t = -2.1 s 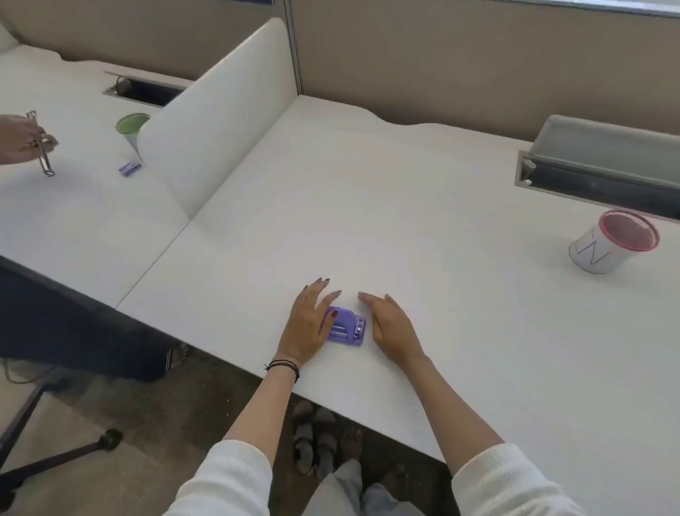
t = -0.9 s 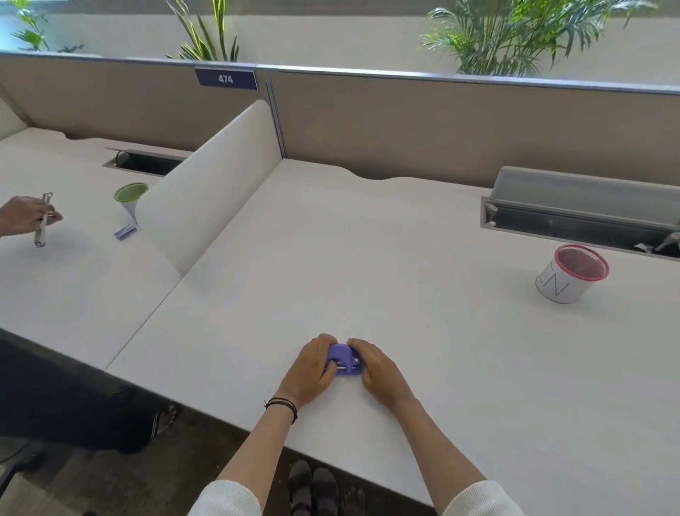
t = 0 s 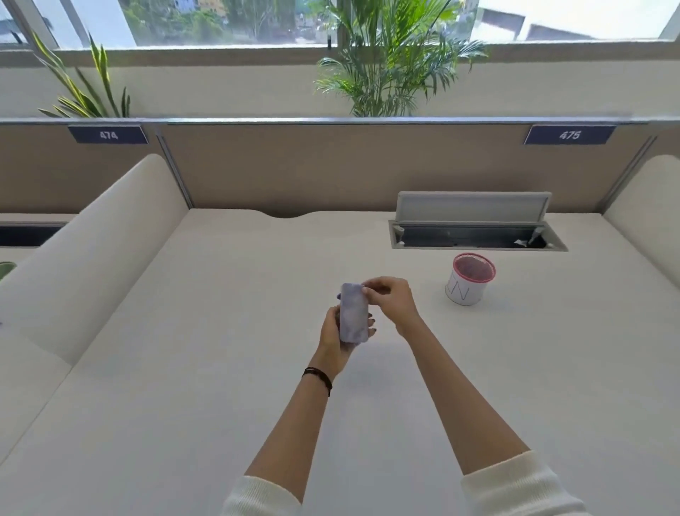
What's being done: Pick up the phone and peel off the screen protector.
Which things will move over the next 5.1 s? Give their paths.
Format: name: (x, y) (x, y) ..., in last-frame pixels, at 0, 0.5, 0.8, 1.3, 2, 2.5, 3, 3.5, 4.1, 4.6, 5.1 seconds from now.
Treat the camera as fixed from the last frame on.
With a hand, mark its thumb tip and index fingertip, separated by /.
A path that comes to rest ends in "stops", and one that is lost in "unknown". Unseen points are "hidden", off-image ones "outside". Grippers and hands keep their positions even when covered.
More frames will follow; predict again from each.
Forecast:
purple hole punch: (354, 313) (380, 287) (381, 280) (378, 276) (379, 281) (374, 280) (371, 282) (367, 278) (362, 274) (364, 276) (365, 280)
translucent plastic cover: (354, 313) (380, 287) (380, 280) (378, 276) (379, 280) (374, 279) (371, 281) (368, 276) (363, 270) (365, 272) (373, 257)
left hand: (342, 307)/(365, 310) (365, 273)/(388, 273) (369, 268)/(389, 268) (367, 261)/(387, 265) (369, 267)/(389, 271) (364, 265)/(383, 270) (362, 268)/(380, 272) (361, 267)/(378, 270) (358, 262)/(373, 262) (358, 266)/(374, 266) (359, 268)/(376, 268)
right hand: (365, 291)/(363, 288) (386, 258)/(386, 260) (386, 254)/(387, 256) (380, 248)/(377, 247) (380, 254)/(376, 254) (371, 250)/(370, 251) (366, 251)/(362, 251) (368, 249)/(359, 250) (364, 241)/(355, 239) (365, 242)/(355, 243) (385, 237)/(380, 236)

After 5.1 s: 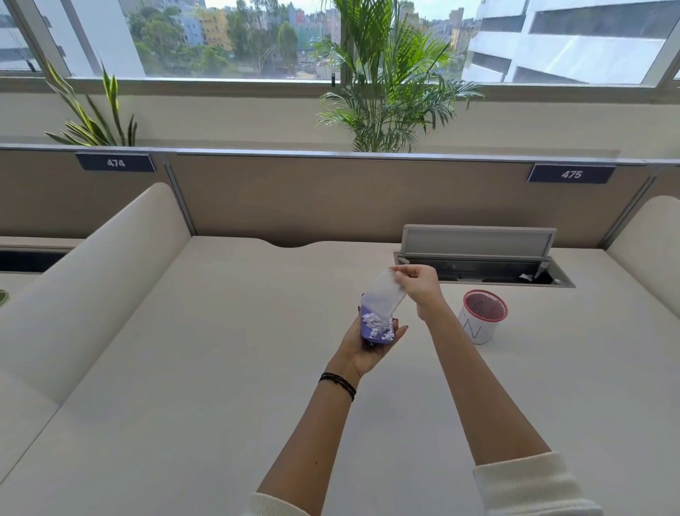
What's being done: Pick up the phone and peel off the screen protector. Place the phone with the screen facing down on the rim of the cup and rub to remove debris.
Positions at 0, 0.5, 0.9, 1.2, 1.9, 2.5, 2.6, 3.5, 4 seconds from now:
purple hole punch: (377, 320) (371, 325) (370, 341) (378, 341) (385, 341) (375, 337) (366, 335) (338, 349) (359, 339)
translucent plastic cover: (384, 295) (388, 307) (386, 307) (392, 311) (394, 302) (403, 306) (395, 327) (319, 442) (278, 506)
left hand: (371, 307)/(389, 307) (364, 314)/(383, 311) (362, 329)/(382, 329) (371, 328)/(391, 331) (377, 328)/(397, 331) (368, 328)/(387, 330) (361, 328)/(379, 329) (328, 343)/(348, 343) (347, 332)/(371, 334)
right hand: (397, 274)/(391, 272) (412, 279)/(408, 267) (414, 288)/(416, 273) (420, 294)/(423, 282) (410, 285)/(408, 272) (424, 294)/(423, 283) (415, 324)/(410, 312) outside (307, 508)/(305, 505)

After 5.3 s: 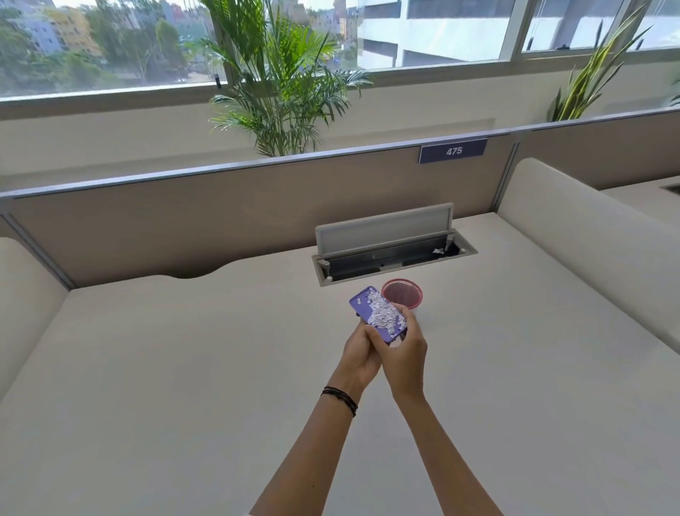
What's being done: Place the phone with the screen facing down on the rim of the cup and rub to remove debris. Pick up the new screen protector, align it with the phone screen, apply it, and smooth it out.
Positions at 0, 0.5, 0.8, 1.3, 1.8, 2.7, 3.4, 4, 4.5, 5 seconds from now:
purple hole punch: (378, 314) (427, 293) (422, 289) (412, 286) (402, 289) (399, 309) (294, 400) (195, 476) (183, 500) (189, 500)
translucent plastic cover: hidden hidden hidden hidden hidden hidden outside outside outside (268, 484)
left hand: (371, 319)/(385, 313) (338, 342)/(347, 330) (318, 370)/(316, 348) (321, 373)/(316, 346) (322, 374)/(317, 347) (318, 385)/(315, 359) (278, 407)/(301, 394) (161, 482)/(198, 451) (142, 513)/(191, 472) (157, 503)/(199, 477)
right hand: (366, 327)/(396, 304) (413, 301)/(437, 290) (413, 299)/(434, 281) (408, 300)/(413, 275) (413, 307)/(399, 282) (392, 324)/(408, 301) (288, 420)/(304, 390) (242, 512)/(232, 502) outside (299, 433)/(294, 433)

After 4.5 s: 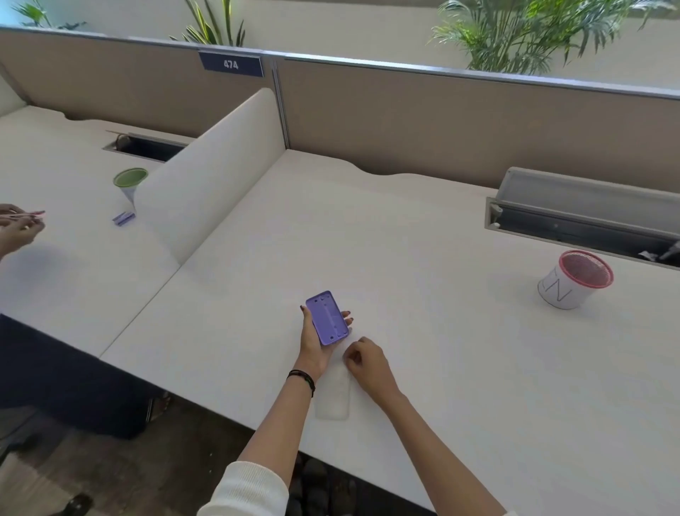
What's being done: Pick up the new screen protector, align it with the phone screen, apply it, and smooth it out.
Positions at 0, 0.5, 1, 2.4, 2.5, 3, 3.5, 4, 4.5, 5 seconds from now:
purple hole punch: (327, 317) (330, 320) (367, 325) (370, 324) (371, 325) (372, 325) (372, 326) (376, 324) (382, 329) (390, 326)
translucent plastic cover: (333, 388) (394, 340) (393, 303) (372, 319) (373, 318) (373, 321) (372, 324) (376, 324) (383, 328) (391, 325)
left hand: (305, 306)/(336, 305) (315, 307)/(338, 311) (352, 306)/(378, 315) (354, 307)/(375, 314) (355, 306)/(377, 314) (355, 307)/(380, 315) (368, 310)/(386, 321) (372, 310)/(395, 326) (380, 311)/(396, 321) (375, 308)/(383, 308)
right hand: (350, 358)/(347, 361) (423, 326)/(419, 324) (406, 319)/(403, 309) (382, 337)/(378, 334) (384, 333)/(379, 330) (380, 345)/(377, 339) (382, 344)/(379, 339) (386, 350)/(382, 343) (394, 342)/(393, 351) (384, 340)/(387, 340)

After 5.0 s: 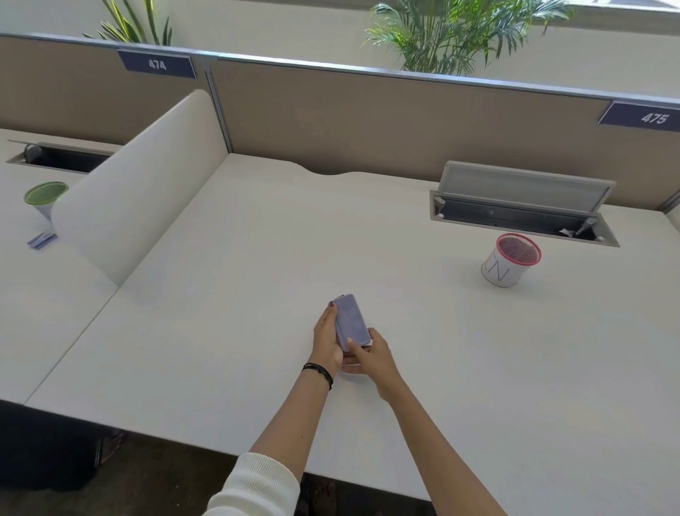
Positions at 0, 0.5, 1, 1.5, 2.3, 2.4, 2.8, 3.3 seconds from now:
purple hole punch: (352, 323) (355, 316) (358, 312) (360, 312) (339, 332) (331, 340) (312, 370) (306, 381)
left hand: (336, 307)/(343, 306) (337, 295)/(347, 299) (342, 291)/(350, 295) (343, 294)/(352, 297) (337, 337)/(335, 320) (326, 350)/(326, 327) (304, 384)/(310, 352) (292, 396)/(303, 356)
right hand: (347, 338)/(350, 338) (356, 328)/(353, 329) (351, 334)/(353, 325) (381, 321)/(362, 326) (360, 348)/(354, 333) (355, 358)/(346, 340) (336, 398)/(329, 376) (325, 403)/(318, 386)

